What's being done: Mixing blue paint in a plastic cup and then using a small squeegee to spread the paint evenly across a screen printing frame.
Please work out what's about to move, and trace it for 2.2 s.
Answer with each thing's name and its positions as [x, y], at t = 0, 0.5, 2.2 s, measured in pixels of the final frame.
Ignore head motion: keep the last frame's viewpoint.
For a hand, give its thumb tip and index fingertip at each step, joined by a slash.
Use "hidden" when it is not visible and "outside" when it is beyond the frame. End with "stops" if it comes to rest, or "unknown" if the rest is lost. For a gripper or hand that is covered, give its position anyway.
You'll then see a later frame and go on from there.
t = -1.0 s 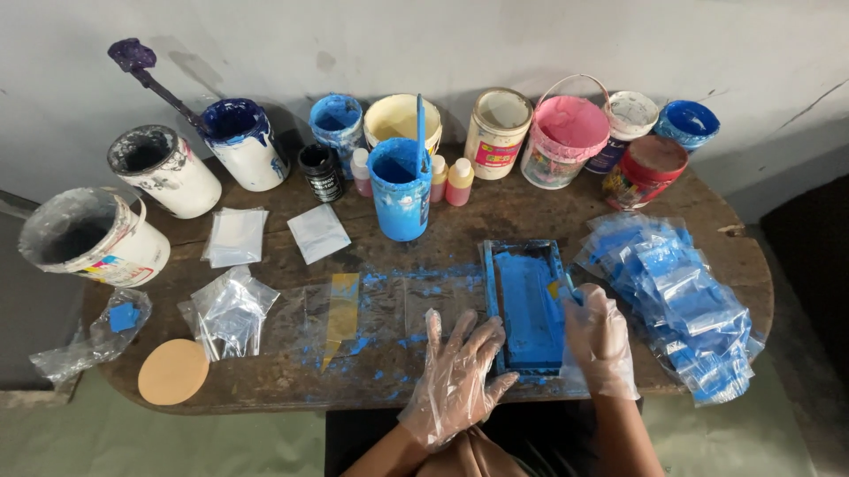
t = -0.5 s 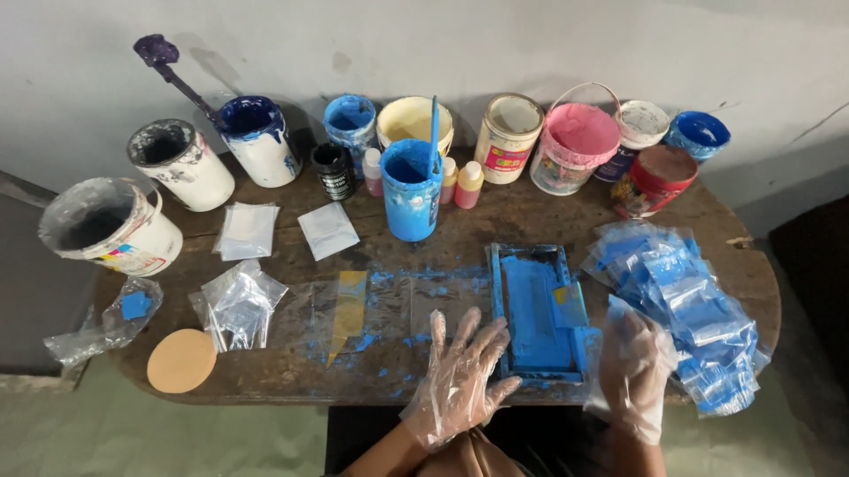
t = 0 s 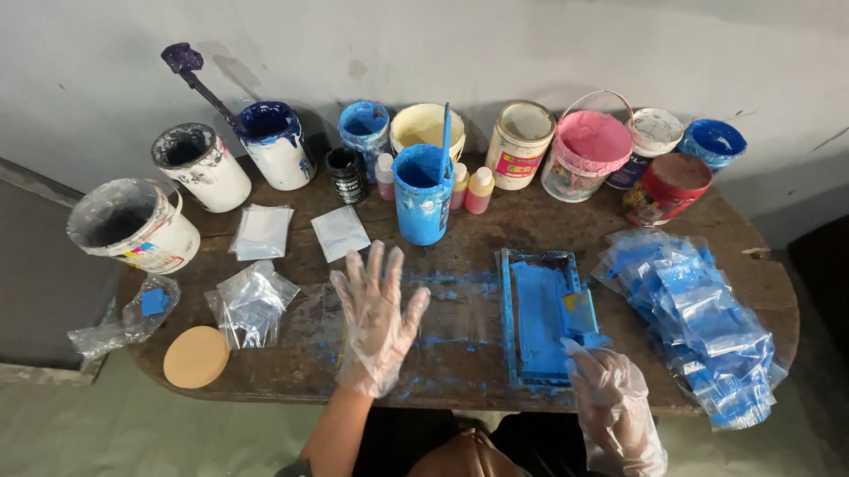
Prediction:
blue screen printing frame: [544, 318] [547, 319] [568, 302]
small paint-covered squeegee: [578, 313] [578, 313] [604, 299]
left hand: [425, 292]/[397, 248] [430, 279]/[392, 237] [497, 292]/[484, 250]
right hand: [575, 372]/[570, 351] [538, 398]/[538, 372] [603, 363]/[578, 363]

